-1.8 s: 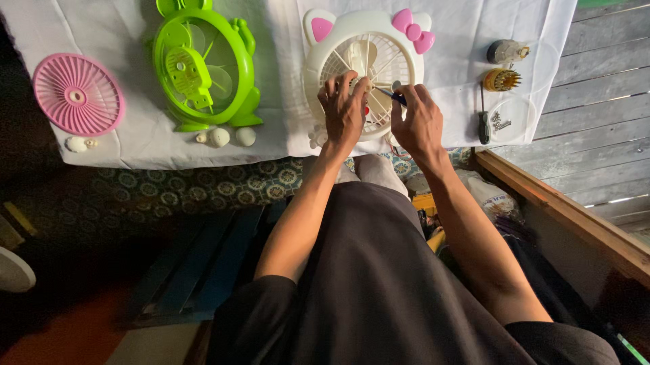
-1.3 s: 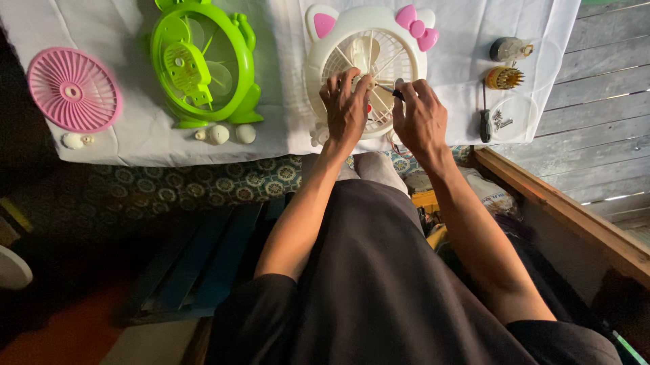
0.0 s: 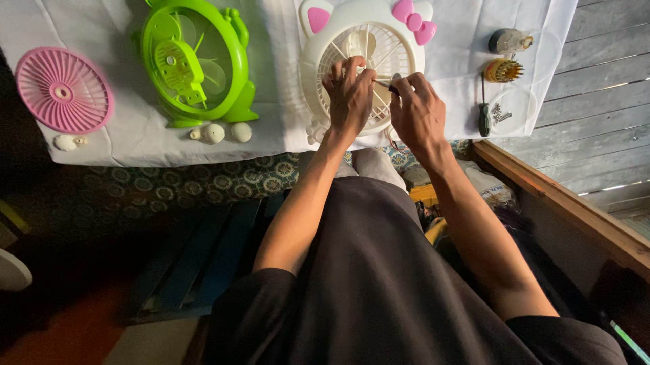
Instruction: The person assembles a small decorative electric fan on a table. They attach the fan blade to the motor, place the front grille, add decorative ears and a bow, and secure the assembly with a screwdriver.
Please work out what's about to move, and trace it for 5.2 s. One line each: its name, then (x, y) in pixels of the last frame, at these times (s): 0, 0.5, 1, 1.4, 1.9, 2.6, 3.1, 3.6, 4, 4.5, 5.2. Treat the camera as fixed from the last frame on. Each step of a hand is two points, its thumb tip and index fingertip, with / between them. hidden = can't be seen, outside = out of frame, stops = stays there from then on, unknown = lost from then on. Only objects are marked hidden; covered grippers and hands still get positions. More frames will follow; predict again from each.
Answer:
blue-handled screwdriver: (392, 88) (386, 83) stops
right hand: (393, 93)/(393, 83) (395, 93)/(384, 87) (385, 85)/(388, 78) (389, 83)/(388, 70) (384, 81)/(391, 74) (388, 86)/(392, 70) (386, 81)/(391, 72) (384, 79)/(392, 73) (380, 79)/(393, 72) (381, 82)/(392, 66) (385, 82)/(395, 78)

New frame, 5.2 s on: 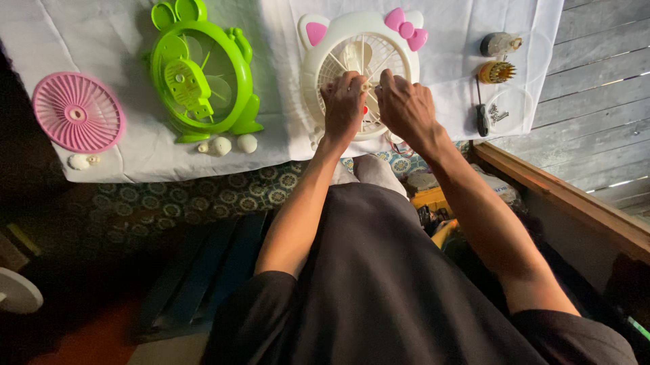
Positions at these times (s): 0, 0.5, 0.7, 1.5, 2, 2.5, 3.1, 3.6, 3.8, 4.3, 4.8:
blue-handled screwdriver: (378, 89) (381, 87) (381, 88) (380, 88) (377, 88) (380, 86) (382, 89) (376, 88) (378, 88) (415, 93) (459, 111)
left hand: (367, 94)/(366, 79) (369, 94)/(368, 79) (369, 94)/(367, 80) (369, 96)/(369, 80) (370, 94)/(368, 80) (370, 95)/(369, 81) (369, 94)/(368, 81) (368, 94)/(368, 82) (368, 93)/(368, 83) (371, 96)/(369, 74) (439, 101)/(445, 86)
right hand: (381, 91)/(390, 87) (381, 87)/(394, 83) (392, 94)/(391, 83) (384, 89)/(388, 79) (374, 87)/(393, 84) (375, 83)/(395, 86) (384, 95)/(390, 79) (375, 89)/(388, 81) (376, 90)/(389, 80) (422, 98)/(429, 90) (464, 124)/(456, 118)

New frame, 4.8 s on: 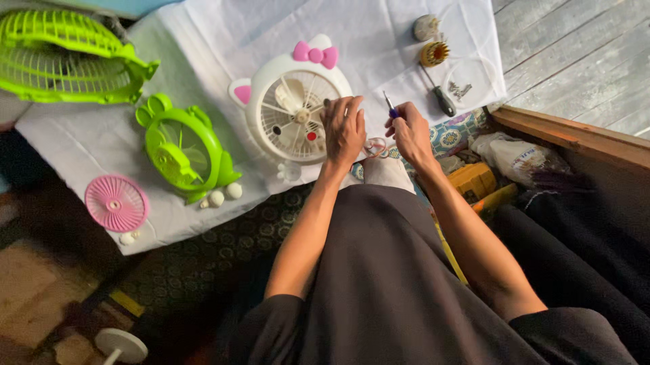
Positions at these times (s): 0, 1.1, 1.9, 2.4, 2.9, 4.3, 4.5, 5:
blue-handled screwdriver: (392, 111) (509, 59) (486, 69) (490, 81) (428, 101) (300, 120) (294, 122) (292, 120)
left hand: (361, 112)/(359, 98) (449, 83)/(453, 67) (454, 89)/(458, 76) (446, 90)/(449, 76) (403, 103)/(405, 95) (282, 145)/(268, 133) (279, 142)/(263, 131) (275, 142)/(262, 131)
right hand: (400, 122)/(394, 117) (497, 60)/(494, 58) (479, 69)/(483, 69) (476, 78)/(478, 82) (408, 101)/(406, 107) (300, 123)/(297, 118) stops

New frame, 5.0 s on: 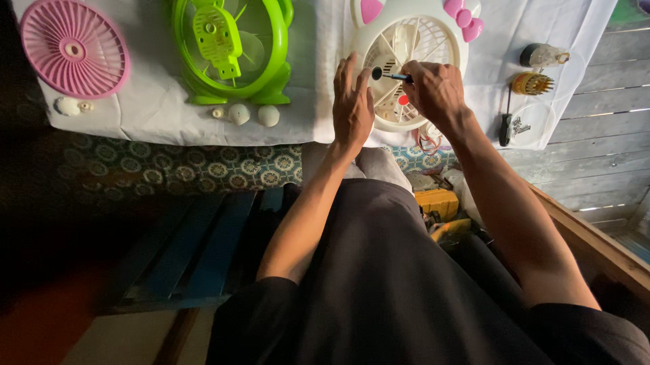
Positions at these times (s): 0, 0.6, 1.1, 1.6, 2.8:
blue-handled screwdriver: (402, 77) (404, 76) (422, 87) (420, 93) (418, 77)
left hand: (367, 89)/(368, 69) (369, 88)/(368, 67) (394, 84)/(397, 72) (401, 82)/(400, 80) (404, 78)/(401, 78)
right hand: (407, 82)/(409, 75) (407, 76)/(402, 72) (427, 94)/(430, 91) (419, 100)/(425, 95) (426, 75)/(428, 73)

